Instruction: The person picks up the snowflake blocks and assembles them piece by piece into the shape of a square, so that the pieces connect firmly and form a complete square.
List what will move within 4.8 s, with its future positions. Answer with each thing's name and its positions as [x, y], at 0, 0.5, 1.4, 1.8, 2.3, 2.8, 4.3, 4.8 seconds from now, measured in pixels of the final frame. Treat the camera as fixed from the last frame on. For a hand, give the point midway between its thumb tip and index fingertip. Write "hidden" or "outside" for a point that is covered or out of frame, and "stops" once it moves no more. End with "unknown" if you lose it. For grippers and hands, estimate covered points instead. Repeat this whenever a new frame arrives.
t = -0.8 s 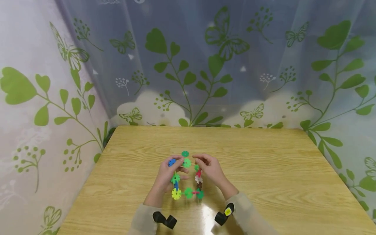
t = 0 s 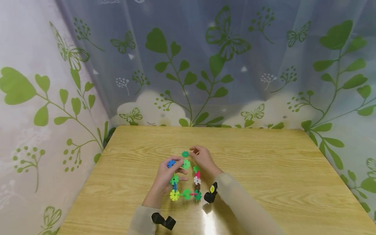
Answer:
multicolored snowflake block frame: [185, 181] [184, 181] [184, 181] [184, 180] [185, 179] [186, 179] [189, 175] [190, 175]
dark green snowflake block: [185, 154] [185, 154] [188, 153] [189, 151] [192, 156] [194, 161] [194, 157] [195, 158]
right hand: [190, 150] [187, 151] [189, 153] [190, 151] [193, 156] [195, 161] [204, 160] [201, 161]

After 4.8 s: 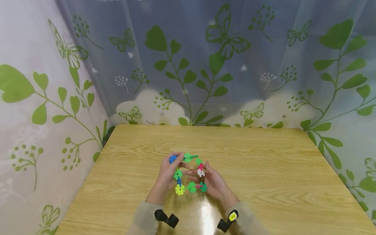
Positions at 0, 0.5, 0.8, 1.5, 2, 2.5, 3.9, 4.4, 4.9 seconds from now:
multicolored snowflake block frame: [189, 174] [191, 174] [191, 173] [191, 174] [191, 176] [191, 176] [190, 176] [197, 174] [203, 171]
dark green snowflake block: [194, 157] [194, 157] [194, 158] [195, 159] [196, 160] [196, 161] [196, 161] [203, 160] [209, 158]
right hand: [200, 160] [203, 158] [205, 154] [204, 155] [205, 156] [204, 157] [203, 157] [209, 155] [215, 155]

